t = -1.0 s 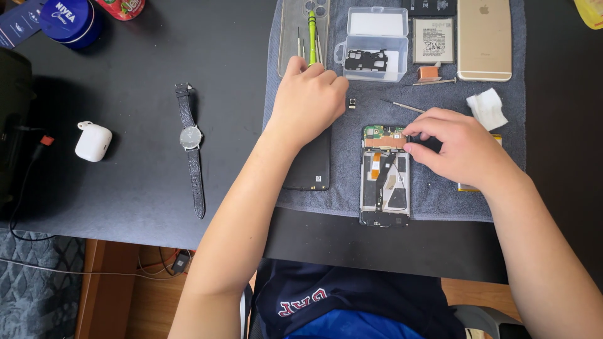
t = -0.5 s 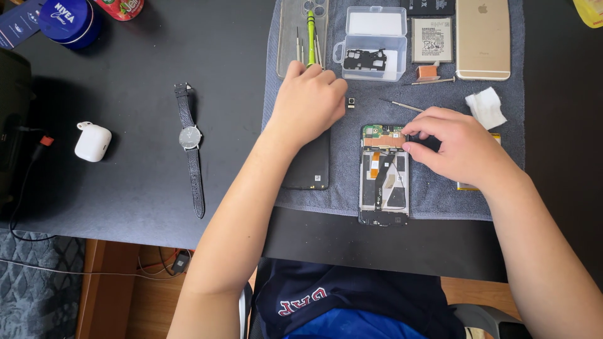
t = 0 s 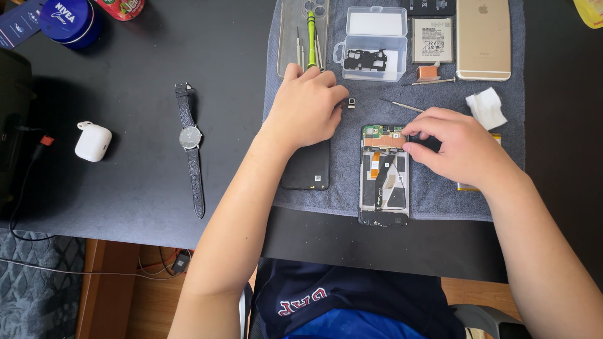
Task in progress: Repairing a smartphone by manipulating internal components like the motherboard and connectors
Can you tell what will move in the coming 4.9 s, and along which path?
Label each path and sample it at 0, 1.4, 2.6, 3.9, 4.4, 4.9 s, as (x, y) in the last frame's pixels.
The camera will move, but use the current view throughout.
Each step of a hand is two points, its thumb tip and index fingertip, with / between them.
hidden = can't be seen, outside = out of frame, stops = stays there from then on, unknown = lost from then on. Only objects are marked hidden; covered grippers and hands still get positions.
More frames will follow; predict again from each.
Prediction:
left hand: (337, 104)/(334, 105) (335, 107)/(330, 108) (372, 152)/(369, 128) (373, 137)/(360, 139) (372, 136)/(360, 138) (374, 143)/(361, 129)

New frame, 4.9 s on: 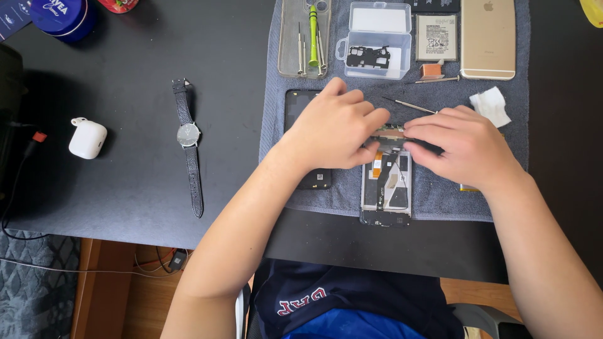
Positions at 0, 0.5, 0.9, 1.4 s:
green phone motherboard with copper shield: (390, 136) (401, 114) (412, 103) (413, 91)
right hand: (408, 139)/(407, 137) (425, 116)/(423, 116) (438, 108)/(436, 106) (442, 94)/(440, 90)

